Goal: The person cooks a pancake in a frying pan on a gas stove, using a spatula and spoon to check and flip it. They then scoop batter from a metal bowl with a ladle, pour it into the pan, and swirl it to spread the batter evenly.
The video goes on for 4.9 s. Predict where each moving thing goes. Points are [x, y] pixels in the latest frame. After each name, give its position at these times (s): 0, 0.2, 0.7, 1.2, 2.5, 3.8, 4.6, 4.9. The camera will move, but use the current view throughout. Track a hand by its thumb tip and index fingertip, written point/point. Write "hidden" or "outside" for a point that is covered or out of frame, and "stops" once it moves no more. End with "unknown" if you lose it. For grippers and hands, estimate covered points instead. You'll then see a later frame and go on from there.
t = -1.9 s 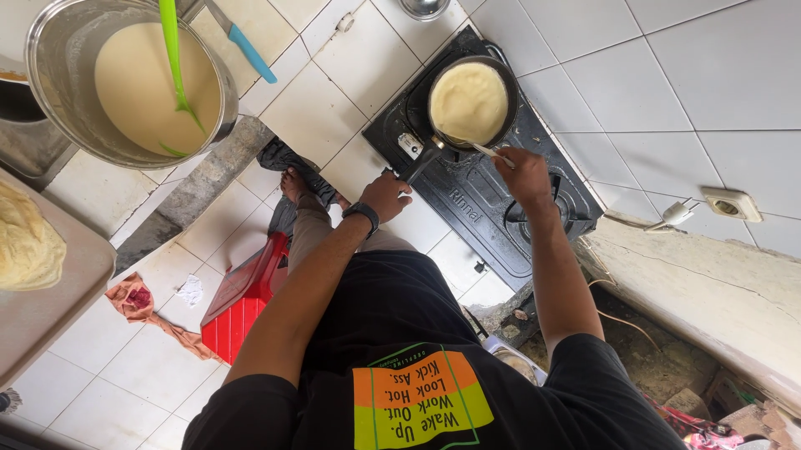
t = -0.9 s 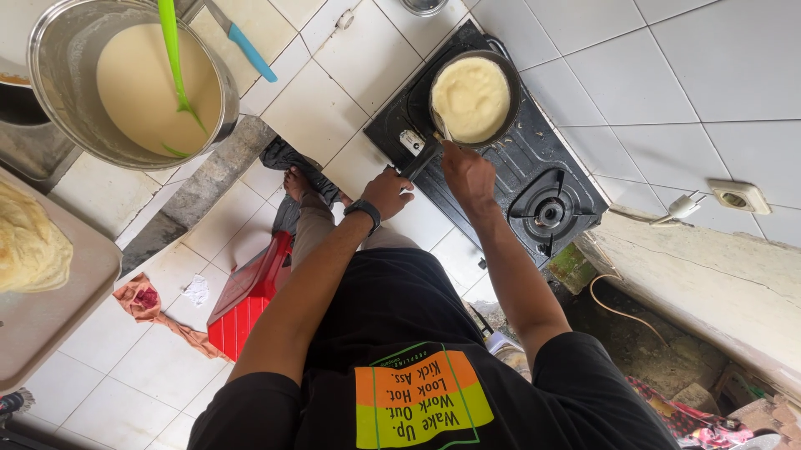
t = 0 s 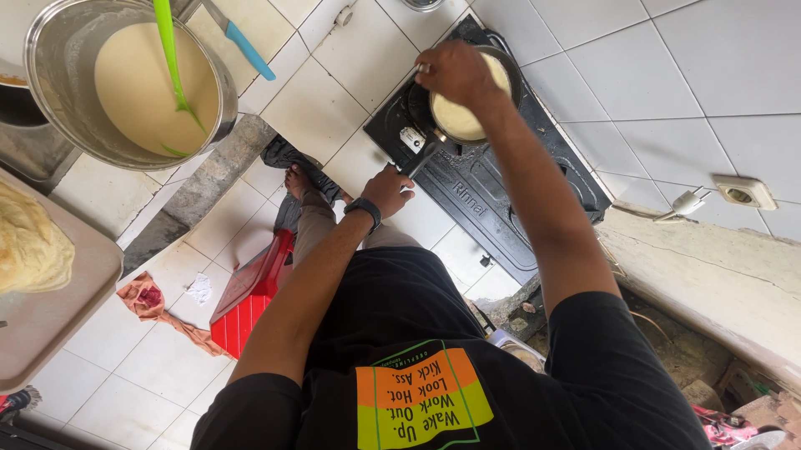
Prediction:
metal spoon: [423, 69] [432, 52] [435, 56] [443, 39] [451, 49] [510, 114] [446, 131] [392, 154]
right hand: [415, 76]/[418, 68] [435, 56]/[433, 55] [440, 64]/[460, 60] [446, 44]/[454, 44] [472, 46]/[475, 37] [563, 103]/[554, 107] [483, 162]/[477, 159] [428, 181]/[423, 173]

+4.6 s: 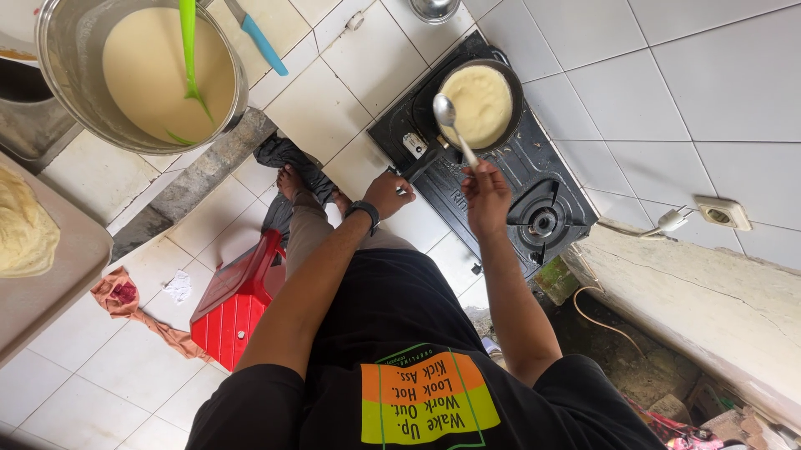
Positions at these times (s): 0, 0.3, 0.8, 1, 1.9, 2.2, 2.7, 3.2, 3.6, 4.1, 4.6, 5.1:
metal spoon: [456, 131] [405, 144] [322, 30] outside outside stops
green plastic ladle: [190, 60] [190, 60] [190, 60] [190, 60] [148, 39] [47, 69] [117, 106] [88, 47] [95, 91] [34, 65] [28, 84] [68, 75]
left hand: [412, 196]/[411, 194] [404, 198]/[401, 193] [328, 220]/[328, 211] [284, 238]/[286, 228] [45, 56]/[9, 32] [51, 60]/[27, 28] [45, 65]/[6, 27] [44, 67]/[5, 29] [38, 65]/[3, 26] [48, 66]/[9, 28] [45, 66]/[8, 26] [44, 65]/[3, 26]
right hand: [483, 167]/[477, 164] [430, 182]/[425, 174] [341, 86]/[339, 77] [307, 56]/[308, 47] outside [61, 2]/outside [148, 84]/[157, 83] [135, 50]/[137, 42] [128, 71]/[133, 70] [86, 62]/[73, 58] [110, 111]/[70, 124] [109, 117]/[91, 112]

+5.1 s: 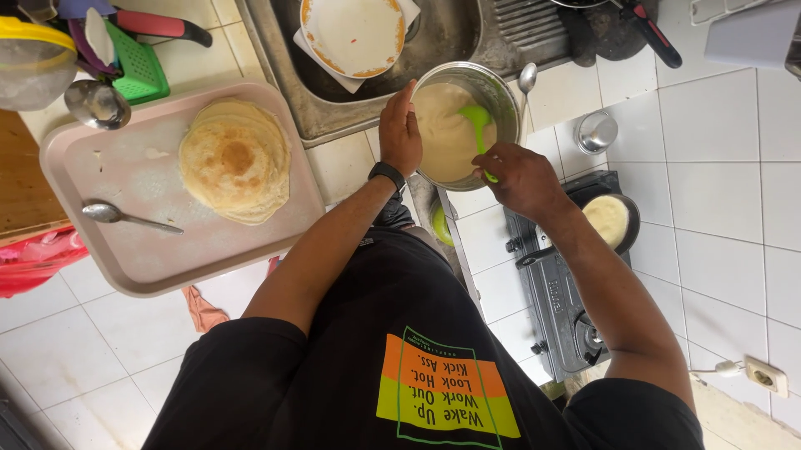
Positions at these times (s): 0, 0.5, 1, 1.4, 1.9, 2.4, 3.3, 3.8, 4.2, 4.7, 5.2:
green plastic ladle: [481, 141] [485, 153] [466, 126] [485, 145] [468, 136] [450, 160] [451, 139] [488, 158] [466, 126] [455, 128] [479, 165]
right hand: [480, 171]/[475, 165] [506, 147]/[498, 145] [500, 151]/[498, 140] [508, 172]/[509, 162] [495, 160]/[496, 147] [491, 182]/[486, 171] [483, 158]/[479, 146] [524, 159]/[519, 151] [487, 159]/[485, 150] [481, 171]/[478, 166] [488, 192]/[490, 187]

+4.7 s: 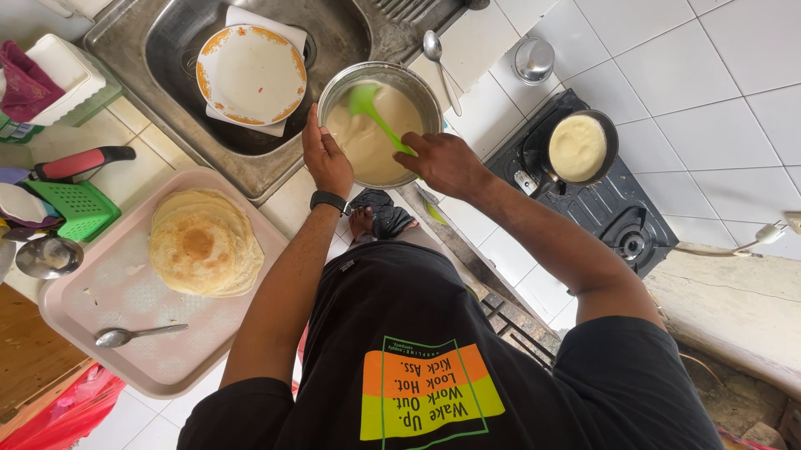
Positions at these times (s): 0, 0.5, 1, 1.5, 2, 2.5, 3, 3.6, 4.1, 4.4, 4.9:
small black frying pan: [582, 148] [582, 148] [582, 148] [582, 148] [582, 148] [582, 148] [591, 150] [607, 146] [410, 120] [240, 188] [189, 260]
green plastic ladle: [383, 126] [418, 151] [405, 165] [395, 129] [416, 133] [385, 166] stops
pale round pancake: [577, 148] [577, 148] [577, 148] [577, 148] [577, 148] [577, 148] [588, 151] [605, 149] [407, 132] [237, 183] [220, 224]
left hand: [320, 128]/[313, 103] [324, 128]/[318, 103] [324, 129]/[318, 104] [324, 130]/[318, 106] [325, 131]/[320, 108] [334, 130]/[320, 117] [317, 178]/[296, 176] [362, 271]/[345, 267] [348, 320]/[337, 315] [336, 388]/[325, 385] [346, 418]/[339, 413]
right hand: [407, 161]/[402, 158] [416, 180]/[418, 173] [420, 169]/[413, 162] [428, 137]/[433, 132] [475, 153]/[475, 147] [540, 208]/[553, 216] [540, 199]/[538, 201] [571, 222]/[572, 229] [511, 257]/[479, 272] [356, 290]/[334, 282] [294, 299]/[284, 285]

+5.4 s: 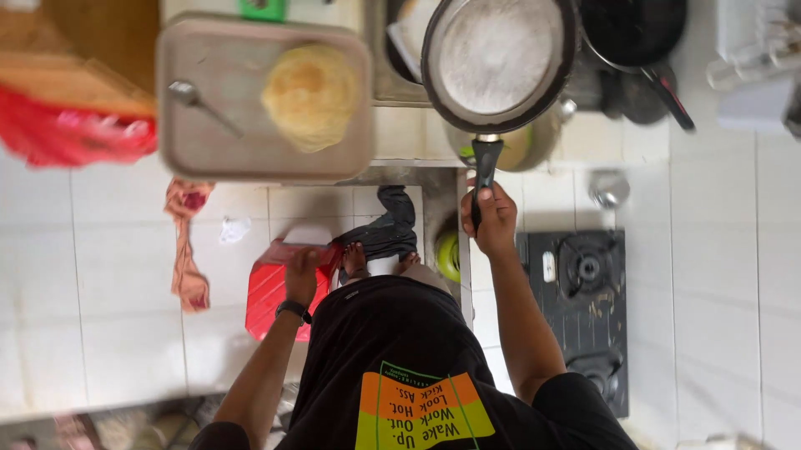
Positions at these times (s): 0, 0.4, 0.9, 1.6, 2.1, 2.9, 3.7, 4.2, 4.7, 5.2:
small black frying pan: [498, 59] [615, 193] [619, 174] [455, 43] [441, 24] [463, 29] [511, 51] [552, 79] stops
green plastic ladle: [481, 146] [481, 146] [481, 146] [490, 146] [535, 140] [514, 154] [650, 130] [621, 104] [610, 95] [636, 85]
left hand: [314, 250]/[315, 246] [488, 256]/[486, 258] [589, 280]/[592, 270] [454, 158]/[458, 171] [433, 130]/[437, 143] [448, 128]/[448, 143] [488, 138]/[490, 152] [518, 162]/[504, 176] [513, 161]/[506, 180] [513, 156]/[505, 176]
right hand: [486, 189]/[467, 184] [542, 257]/[534, 262] [550, 275]/[554, 275] [468, 172]/[472, 144] [547, 148]/[548, 148] [564, 160]/[553, 154] [740, 145]/[718, 134] [692, 115]/[674, 107] [665, 115]/[653, 99] [675, 131]/[676, 109]

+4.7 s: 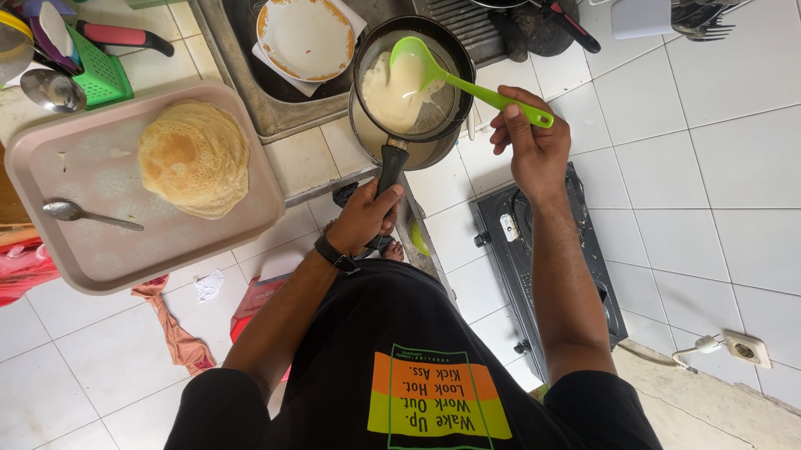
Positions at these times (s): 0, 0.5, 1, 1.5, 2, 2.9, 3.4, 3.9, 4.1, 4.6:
small black frying pan: [413, 80] [411, 84] [407, 73] [392, 69] [385, 76] [437, 77] [442, 92] [504, 142] [540, 154] [575, 160]
green plastic ladle: [467, 86] [486, 71] [545, 90] [483, 138] [447, 146] [412, 131] stops
left hand: [398, 184]/[399, 205] [394, 181]/[394, 205] [393, 181]/[395, 201] [380, 180]/[383, 201] [377, 180]/[381, 200] [431, 193]/[438, 191] [444, 201]/[444, 205] [434, 214]/[441, 213] [413, 191]/[418, 193] [360, 143]/[349, 121]
right hand: [516, 106]/[500, 90] [531, 120]/[526, 94] [597, 150]/[585, 132] [510, 159]/[505, 149] [462, 161]/[462, 155] [418, 230]/[420, 206] [431, 228]/[423, 224] [491, 247]/[476, 251] [512, 258]/[498, 261] [529, 264]/[511, 264]

